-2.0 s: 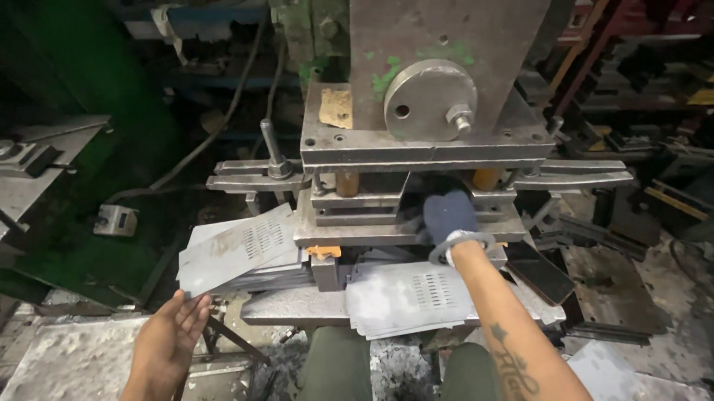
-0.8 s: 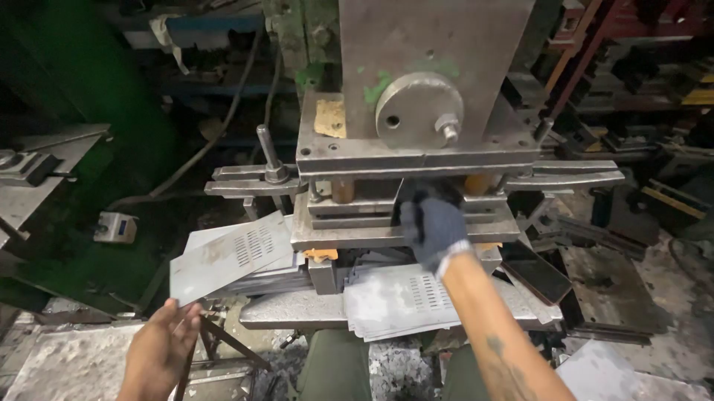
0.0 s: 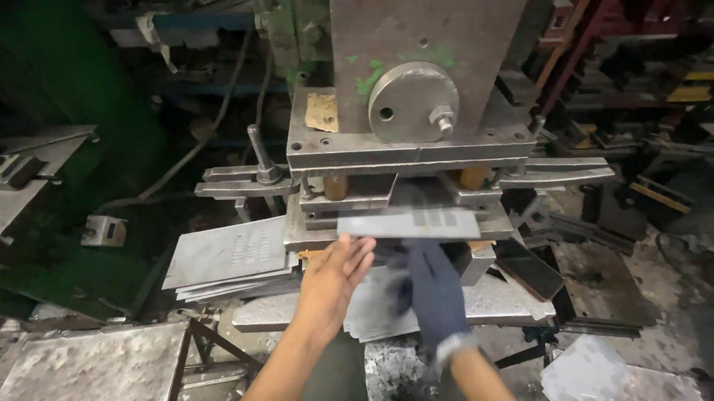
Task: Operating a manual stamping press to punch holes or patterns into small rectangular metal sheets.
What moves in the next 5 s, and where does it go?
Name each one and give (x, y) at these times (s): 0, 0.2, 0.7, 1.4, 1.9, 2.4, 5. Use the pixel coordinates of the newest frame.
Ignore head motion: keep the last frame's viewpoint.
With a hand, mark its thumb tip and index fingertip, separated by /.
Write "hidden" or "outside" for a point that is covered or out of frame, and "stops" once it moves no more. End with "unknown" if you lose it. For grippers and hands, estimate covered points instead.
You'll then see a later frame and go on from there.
slotted metal sheet: (407, 223) (417, 188) (415, 188) (416, 191) (412, 191) (406, 292) (397, 300)
slotted metal sheet: (226, 253) (226, 253) (226, 253) (229, 252) (225, 248) (222, 256) (421, 195)
left hand: (340, 242)/(354, 244) (317, 246)/(334, 245) (164, 264)/(157, 268) (163, 274)/(171, 274) (167, 281)/(169, 278) (150, 296)/(158, 303) (188, 354)/(214, 359)
right hand: (415, 252)/(405, 249) (411, 207)/(410, 214) (413, 205)/(412, 221) (415, 207)/(411, 223) (406, 195)/(397, 191) (436, 317)/(420, 333) (405, 217)/(397, 226)

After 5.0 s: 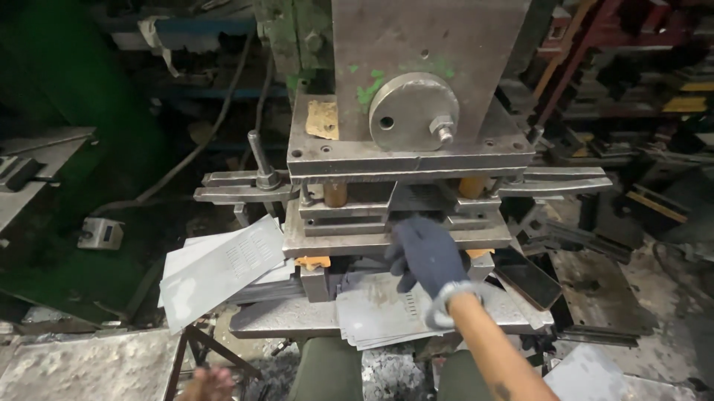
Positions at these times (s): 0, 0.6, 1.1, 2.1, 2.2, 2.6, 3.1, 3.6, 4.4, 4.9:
slotted metal sheet: (418, 203) (417, 197) (419, 200) (395, 302) (396, 303) (395, 304) (395, 304) (395, 304) hidden hidden
slotted metal sheet: (223, 273) (222, 273) (221, 275) (178, 301) (246, 289) (405, 224) (420, 199) (419, 206) (405, 279) (380, 300)
slotted metal sheet: hidden hidden hidden (227, 251) (227, 251) (227, 251) (227, 251) (227, 266) (201, 263) (388, 265)
left hand: (184, 361)/(210, 366) (170, 329)/(182, 329) (162, 333)/(174, 330) (100, 356)/(122, 343) (163, 332)/(180, 322) (331, 254)/(347, 249) (210, 345)/(236, 340) (163, 325)/(175, 321) (149, 327)/(155, 326) (310, 286)/(319, 288)
right hand: (403, 224)/(395, 233) (403, 213)/(399, 231) (407, 213)/(404, 229) (426, 324)/(411, 338) (425, 326)/(412, 346) (410, 240)/(397, 245) (417, 214)/(419, 223) (414, 219)/(416, 228) (427, 334)/(430, 324) (407, 319)/(397, 319)

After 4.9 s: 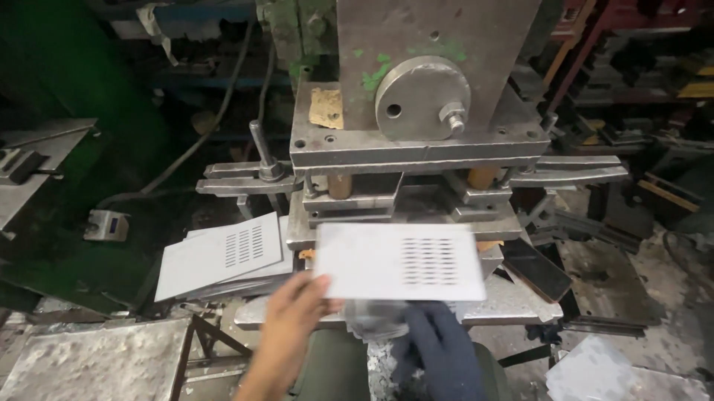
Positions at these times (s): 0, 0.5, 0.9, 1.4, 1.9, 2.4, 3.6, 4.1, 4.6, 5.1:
slotted metal sheet: (398, 262) (453, 209) (410, 229) (432, 193) (427, 187) (427, 193) (424, 196) (418, 282) (401, 296) (401, 296)
slotted metal sheet: (221, 256) (221, 256) (221, 256) (239, 249) (245, 245) (243, 252) (194, 273) (209, 291) (415, 225) (425, 188)
left hand: (317, 280)/(326, 281) (312, 280)/(330, 277) (142, 278)/(140, 275) (196, 250)/(193, 253) (208, 246)/(197, 261) (186, 271)/(191, 272) (129, 321)/(138, 317) (141, 344)/(152, 337) (340, 247)/(352, 247) (233, 307)/(241, 307)
right hand: (415, 312)/(406, 312) (419, 212)/(403, 216) (452, 240)/(436, 243) (431, 216)/(417, 221) (424, 206)/(417, 216) (429, 210)/(429, 215) (419, 219)/(421, 216) (443, 310)/(426, 327) (416, 257)/(402, 260) (427, 206)/(427, 213)

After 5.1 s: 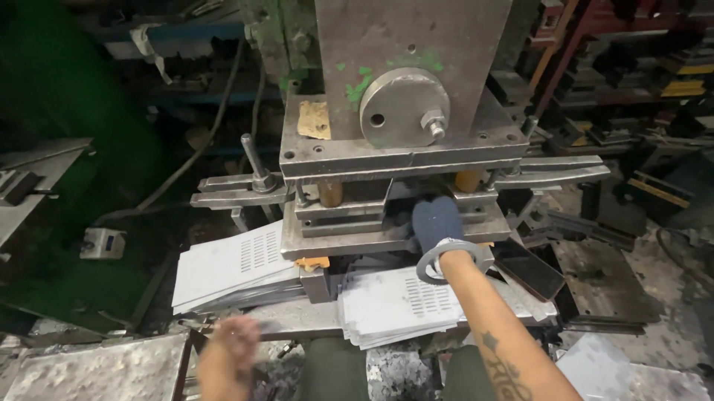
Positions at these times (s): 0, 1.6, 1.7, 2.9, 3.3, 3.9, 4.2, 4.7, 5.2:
slotted metal sheet: (415, 196) (413, 205) (398, 223) (396, 303) (396, 303) (396, 303) (396, 303) hidden hidden
slotted metal sheet: (232, 264) (185, 295) (178, 300) (416, 191) (415, 191) (411, 199) (412, 204) (401, 276) (391, 306)
slotted metal sheet: hidden (227, 265) (227, 265) (227, 265) (227, 265) (205, 284) (193, 287) (173, 307) (399, 247)
left hand: (229, 321)/(237, 320) (115, 346)/(126, 344) (104, 351)/(117, 349) (333, 261)/(353, 262) (179, 348)/(205, 340) (157, 328)/(168, 326) (137, 339)/(145, 338) (113, 358)/(121, 358) (315, 264)/(331, 264)
right hand: (418, 213)/(419, 220) (410, 237)/(408, 227) (413, 248)/(411, 244) (405, 211)/(407, 217) (408, 210)/(412, 216) (406, 213)/(398, 231) (409, 220)/(415, 228) (428, 299)/(419, 317) (415, 291)/(405, 302)

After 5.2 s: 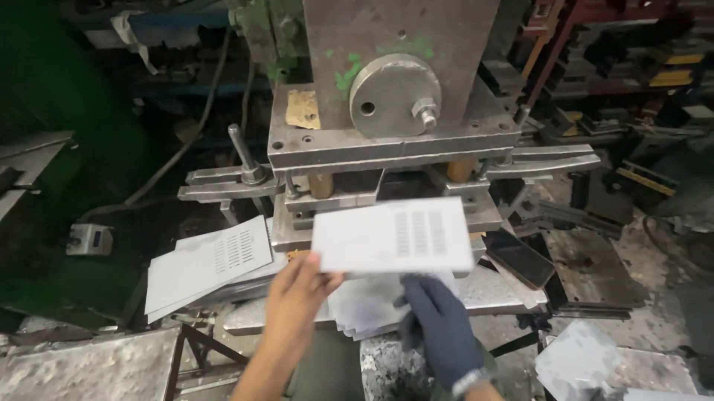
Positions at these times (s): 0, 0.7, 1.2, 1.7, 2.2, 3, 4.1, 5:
slotted metal sheet: (392, 236) (384, 223) (416, 192) (415, 187) (409, 185) (411, 188) (388, 295) (388, 295)
slotted metal sheet: (210, 264) (210, 264) (210, 263) (214, 267) (214, 267) (186, 287) (394, 239) (408, 185)
left hand: (307, 256)/(324, 256) (226, 342)/(239, 339) (153, 305)/(164, 312) (147, 316)/(153, 314) (146, 308)/(157, 316) (124, 336)/(131, 336) (314, 262)/(333, 263) (185, 312)/(204, 312)
right hand: (408, 281)/(399, 293) (414, 229)/(404, 238) (394, 210)/(384, 219) (415, 201)/(416, 214) (405, 206)/(408, 210) (411, 199)/(409, 202) (407, 292)/(392, 294) (404, 199)/(407, 208)

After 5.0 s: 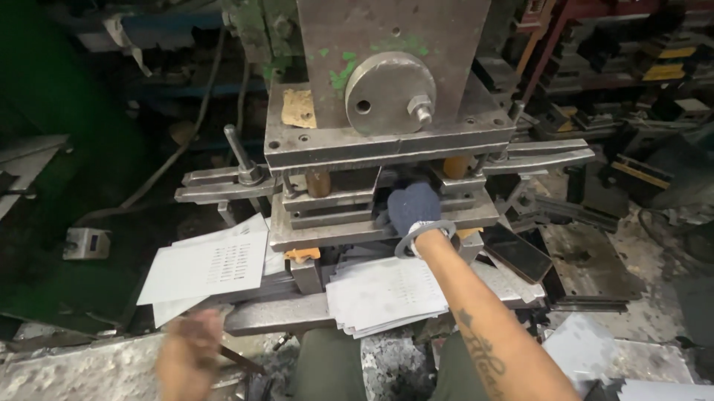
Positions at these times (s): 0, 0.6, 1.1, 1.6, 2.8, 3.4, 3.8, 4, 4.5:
slotted metal sheet: (402, 184) (402, 183) (400, 188) (401, 280) (388, 294) (388, 294) (388, 294) (388, 294) hidden
slotted metal sheet: (203, 267) (188, 268) (213, 261) (185, 296) (408, 180) (403, 185) (401, 193) (402, 187) (395, 285)
slotted metal sheet: hidden hidden hidden (215, 260) (215, 260) (210, 275) (201, 291) (202, 291) (264, 277)
left hand: (181, 316)/(199, 315) (123, 295)/(135, 300) (149, 300)/(156, 310) (121, 351)/(129, 345) (260, 309)/(274, 304) (153, 327)/(162, 322) (136, 350)/(148, 346) (138, 351)/(151, 347) (181, 324)/(197, 318)
right hand: (399, 198)/(402, 207) (398, 200)/(402, 207) (388, 194)/(394, 208) (420, 311)/(416, 317) (403, 200)/(402, 206) (404, 201)/(405, 214) (402, 213)/(403, 213) (391, 216)/(392, 220) (426, 302)/(416, 316)

